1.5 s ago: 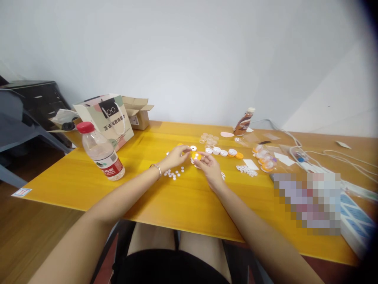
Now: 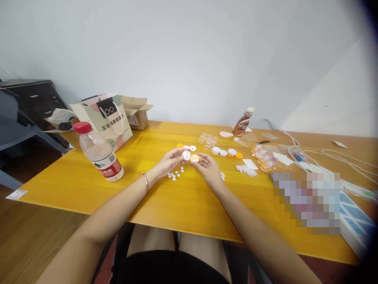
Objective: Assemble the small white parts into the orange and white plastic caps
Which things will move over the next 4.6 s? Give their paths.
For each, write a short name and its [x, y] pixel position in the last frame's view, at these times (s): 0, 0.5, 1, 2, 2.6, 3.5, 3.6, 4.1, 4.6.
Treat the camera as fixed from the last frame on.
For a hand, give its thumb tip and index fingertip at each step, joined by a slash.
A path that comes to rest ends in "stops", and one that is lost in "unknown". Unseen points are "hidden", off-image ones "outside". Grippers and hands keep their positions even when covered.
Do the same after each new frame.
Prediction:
orange plastic cap with white insert: [195, 159] [195, 160] [194, 162] [187, 168] [188, 167] [187, 169] [187, 169] [189, 160] hidden
white round plastic cap: [187, 155] [190, 159] [191, 162] [187, 164] stops
left hand: [185, 157]/[189, 150] [189, 162]/[193, 154] [188, 165]/[194, 157] [188, 167]/[188, 163] [188, 166]/[187, 164] [189, 164]/[182, 167] [189, 164]/[184, 166] [188, 168]/[192, 159] [189, 169]/[191, 161]
right hand: [193, 162]/[196, 155] [192, 164]/[194, 157] [190, 167]/[192, 158] [188, 170]/[190, 165] [188, 171]/[188, 165] [189, 169]/[186, 165] [189, 169]/[186, 164] [189, 168]/[191, 158] [190, 167]/[194, 159]

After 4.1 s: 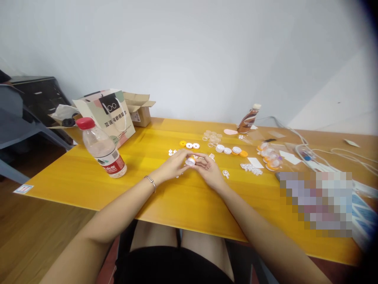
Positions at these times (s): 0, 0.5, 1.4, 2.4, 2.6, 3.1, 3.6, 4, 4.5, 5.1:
white round plastic cap: [191, 161] [191, 162] [200, 185] stops
small white slotted wheel: hidden hidden hidden [205, 162] [206, 160] [202, 157] [195, 162] stops
left hand: [192, 166]/[196, 157] [193, 167]/[195, 159] [202, 194]/[201, 186] [193, 167]/[198, 167] [193, 166]/[197, 167] [192, 158]/[193, 153] [194, 162]/[196, 157] stops
right hand: [193, 165]/[194, 156] [194, 165]/[198, 156] [222, 173]/[228, 172] [204, 165]/[208, 167] [205, 161]/[207, 164] [202, 159]/[205, 159] [199, 161]/[196, 161] [198, 161]/[196, 162] stops

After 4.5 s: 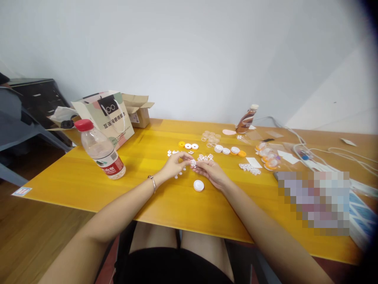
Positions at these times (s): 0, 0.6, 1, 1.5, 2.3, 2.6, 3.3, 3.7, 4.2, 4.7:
small white slotted wheel: [193, 163] [193, 162] [193, 163] [193, 163] [201, 158] [200, 158] [199, 158] [196, 161] stops
right hand: [196, 163]/[193, 164] [195, 164]/[194, 164] [195, 164]/[193, 164] [194, 165]/[195, 166] [201, 160]/[202, 155] [201, 160]/[202, 155] [200, 160]/[201, 157] [199, 160]/[199, 158] [197, 162]/[196, 160] [197, 162]/[196, 160]

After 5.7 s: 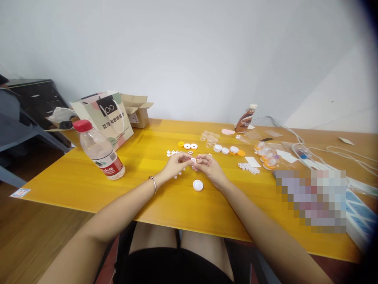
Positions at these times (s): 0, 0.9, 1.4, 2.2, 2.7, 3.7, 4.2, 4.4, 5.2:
white round plastic cap: [198, 185] [198, 185] [194, 174] [193, 173] [193, 171] [196, 175] [195, 171] [194, 170] [196, 166]
small white slotted wheel: [193, 160] [189, 158] [194, 168] [194, 169] [194, 168] [196, 172] [195, 168] [194, 168] hidden
clear plastic dome cover: hidden hidden hidden hidden hidden hidden [191, 153] [191, 157] [193, 161]
left hand: [193, 161]/[193, 159] [191, 159]/[188, 157] [195, 170]/[193, 168] [194, 171]/[194, 171] [194, 169]/[192, 168] [201, 141]/[204, 137] [190, 148]/[189, 145] [190, 157]/[190, 151] [193, 162]/[193, 155]
right hand: [194, 164]/[197, 159] [202, 193]/[198, 180] [193, 178]/[195, 172] [193, 177]/[195, 172] [193, 176]/[195, 171] [199, 181]/[198, 172] [196, 175]/[196, 170] [195, 174]/[194, 170] [195, 169]/[194, 165]

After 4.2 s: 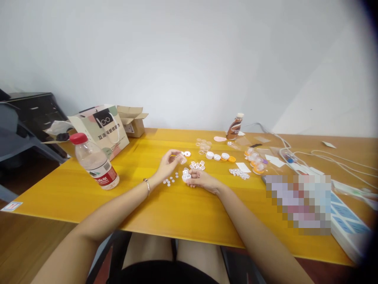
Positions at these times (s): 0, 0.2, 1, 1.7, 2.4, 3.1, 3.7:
white round plastic cap: [187, 177] [186, 177] [186, 173] [182, 171] stops
clear plastic dome cover: [182, 160] [182, 164] [183, 168] stops
left hand: [181, 156]/[181, 153] [181, 164]/[181, 159] [184, 169]/[184, 163] [181, 165]/[183, 160] [181, 164]/[180, 162] [182, 165]/[178, 164] [181, 166]/[179, 160]
right hand: [187, 182]/[187, 177] [186, 181]/[186, 177] [186, 176]/[185, 172] [185, 173]/[181, 173] [183, 172]/[181, 171] [182, 174]/[180, 170] [184, 173]/[182, 174]

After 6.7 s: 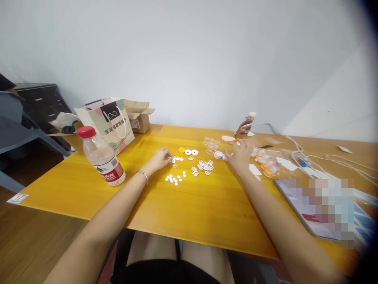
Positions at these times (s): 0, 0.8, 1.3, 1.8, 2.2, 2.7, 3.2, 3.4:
small white disc with peg: [172, 160] [196, 185] [195, 187] [195, 187] [195, 187] hidden hidden hidden
orange plastic cap: [181, 149] [181, 149] [181, 149] [181, 148] [197, 174] [197, 186] [196, 179] [190, 166]
left hand: [171, 158]/[170, 158] [198, 186]/[196, 185] [187, 158]/[185, 157] [183, 151]/[180, 149] [197, 178]/[198, 170] [198, 193]/[199, 183] [194, 178]/[195, 179] [188, 167]/[188, 167]

